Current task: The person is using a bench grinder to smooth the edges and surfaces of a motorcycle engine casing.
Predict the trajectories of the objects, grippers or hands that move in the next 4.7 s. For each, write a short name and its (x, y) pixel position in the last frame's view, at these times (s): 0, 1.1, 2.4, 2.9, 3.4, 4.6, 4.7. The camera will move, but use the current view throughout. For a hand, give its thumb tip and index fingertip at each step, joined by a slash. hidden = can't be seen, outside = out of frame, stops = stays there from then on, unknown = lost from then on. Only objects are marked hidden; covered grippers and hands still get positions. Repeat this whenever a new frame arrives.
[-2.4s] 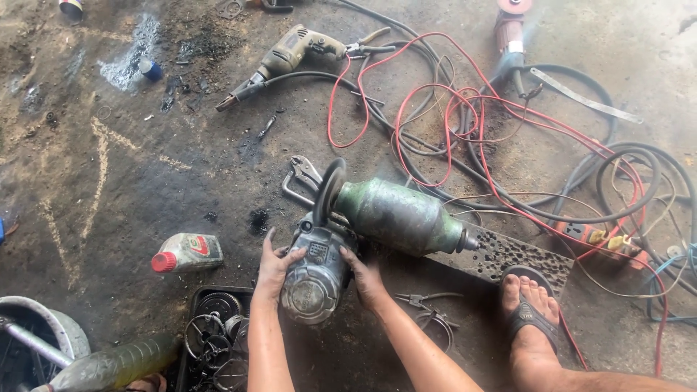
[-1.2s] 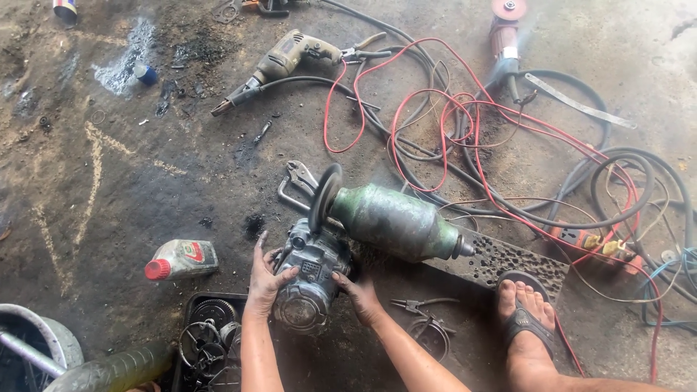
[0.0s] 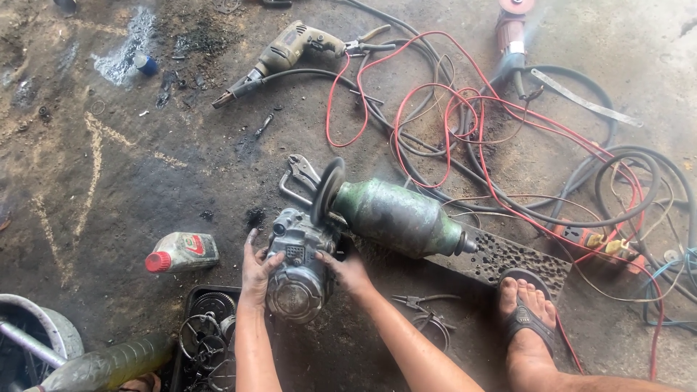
left hand: (287, 255)/(254, 227) (281, 243)/(242, 223) (305, 252)/(276, 226) (273, 267)/(249, 234) (277, 268)/(241, 236) (294, 240)/(262, 242) (285, 242)/(254, 240)
right hand: (316, 263)/(332, 251) (311, 254)/(324, 244) (327, 262)/(339, 258) (311, 271)/(325, 248) (307, 271)/(324, 243) (315, 243)/(327, 248) (315, 249)/(331, 248)

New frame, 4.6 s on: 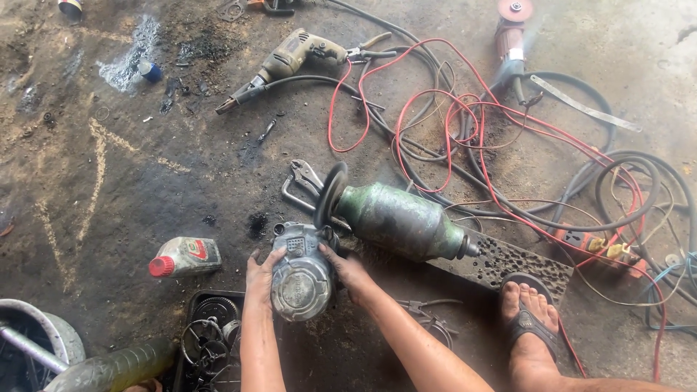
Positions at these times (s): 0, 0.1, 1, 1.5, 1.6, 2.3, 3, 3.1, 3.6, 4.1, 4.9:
left hand: (297, 245)/(265, 247) (288, 247)/(256, 245) (270, 268)/(252, 244) (288, 249)/(256, 235) (293, 250)/(257, 232) (289, 256)/(265, 226) (305, 248)/(278, 225) (310, 248)/(279, 226) (288, 277)/(264, 232) (267, 266)/(263, 247) (275, 245)/(288, 244)
right hand: (317, 248)/(329, 253) (318, 253)/(333, 253) (307, 277)/(328, 249) (317, 271)/(332, 259) (321, 275)/(335, 262) (320, 274)/(329, 254) (332, 275)/(339, 260) (336, 273)/(339, 260) (320, 296)/(340, 260) (306, 279)/(323, 255) (321, 257)/(333, 258)

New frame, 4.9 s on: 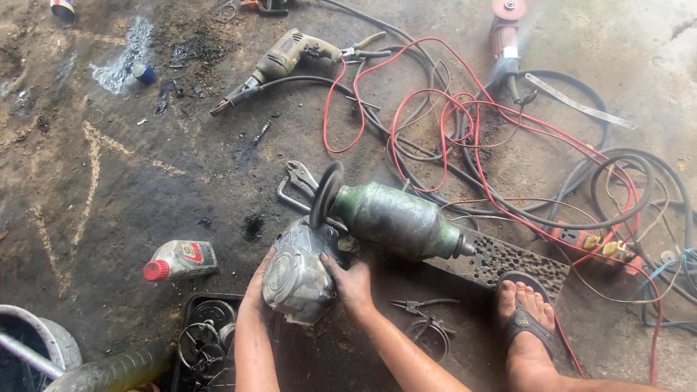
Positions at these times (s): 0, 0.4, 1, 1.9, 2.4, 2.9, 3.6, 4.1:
silver motorcycle engine casing: (301, 272) (306, 274) (280, 237) (302, 239) (305, 242) (290, 266) (291, 245) (294, 245)
left hand: (272, 249)/(285, 247) (260, 254)/(278, 249) (246, 240)/(245, 246) (274, 234)/(272, 245) (271, 245)/(291, 242) (247, 281)/(232, 253) (265, 232)/(269, 235) (267, 230)/(271, 239)
right hand: (319, 259)/(331, 260) (340, 256)/(341, 269) (304, 256)/(327, 235) (311, 264)/(333, 257) (311, 262)/(317, 265) (316, 293)/(332, 250) (302, 258)/(325, 245) (308, 245)/(327, 244)

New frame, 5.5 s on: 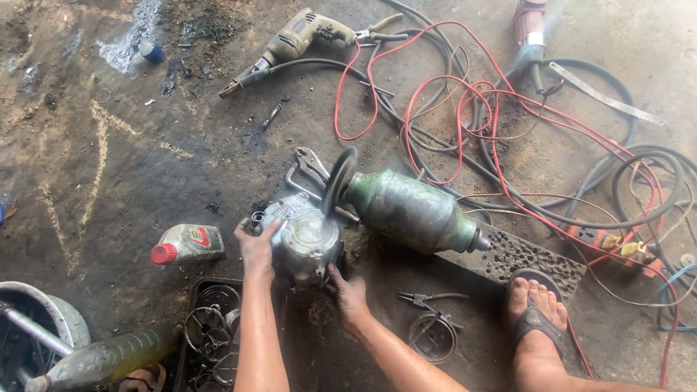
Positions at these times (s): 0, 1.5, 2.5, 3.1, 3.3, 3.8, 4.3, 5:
silver motorcycle engine casing: (302, 238) (311, 245) (288, 251) (290, 264) (302, 244) (315, 239) (306, 241) (317, 248)
left hand: (279, 220)/(251, 219) (289, 228)/(236, 203) (287, 263)/(260, 240) (271, 237)/(277, 234) (278, 217)/(281, 209) (296, 198)/(301, 199) (288, 206)/(292, 195) (300, 203)/(313, 211)
right hand: (329, 265)/(322, 266) (363, 251)/(321, 259) (321, 267)/(333, 256) (325, 256)/(306, 269) (332, 237)/(319, 255) (345, 241)/(318, 255) (332, 250)/(322, 258) (339, 258)/(341, 263)

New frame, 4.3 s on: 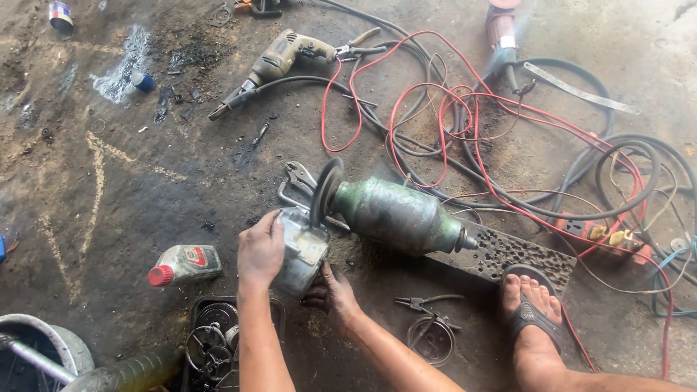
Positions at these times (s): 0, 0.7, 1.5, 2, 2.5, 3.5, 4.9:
silver motorcycle engine casing: (297, 253) (309, 259) (319, 256) (313, 251) (302, 252) (300, 247) (294, 243)
left hand: (276, 220)/(281, 209) (289, 217)/(303, 223) (311, 247)/(302, 230) (308, 234)/(302, 222) (275, 243)/(276, 230) (325, 247)/(313, 238) (256, 247)/(241, 242)
right hand: (325, 260)/(316, 269) (331, 268)/(335, 272) (356, 249)/(321, 251) (350, 229)/(320, 242) (331, 250)/(325, 257) (341, 226)/(319, 236) (296, 256)/(324, 243)

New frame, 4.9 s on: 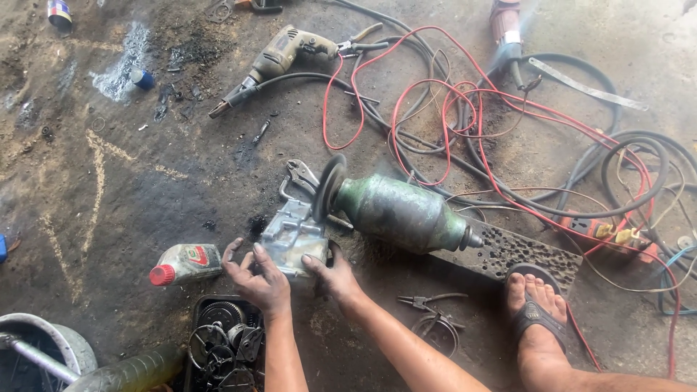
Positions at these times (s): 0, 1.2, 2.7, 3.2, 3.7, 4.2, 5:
silver motorcycle engine casing: (294, 242) (292, 240) (288, 257) (295, 250) (284, 267) (297, 261) (291, 271)
left hand: (256, 246)/(241, 242) (257, 239)/(234, 234) (231, 248)/(226, 238) (249, 227)/(243, 228) (229, 271)/(220, 258) (277, 259)/(240, 238) (247, 268)/(220, 256)
right hand: (296, 255)/(324, 242) (298, 253)/(324, 237) (272, 290)/(329, 258) (307, 261)/(338, 243) (293, 303)/(324, 272) (313, 286)/(332, 272) (320, 284)/(342, 232)

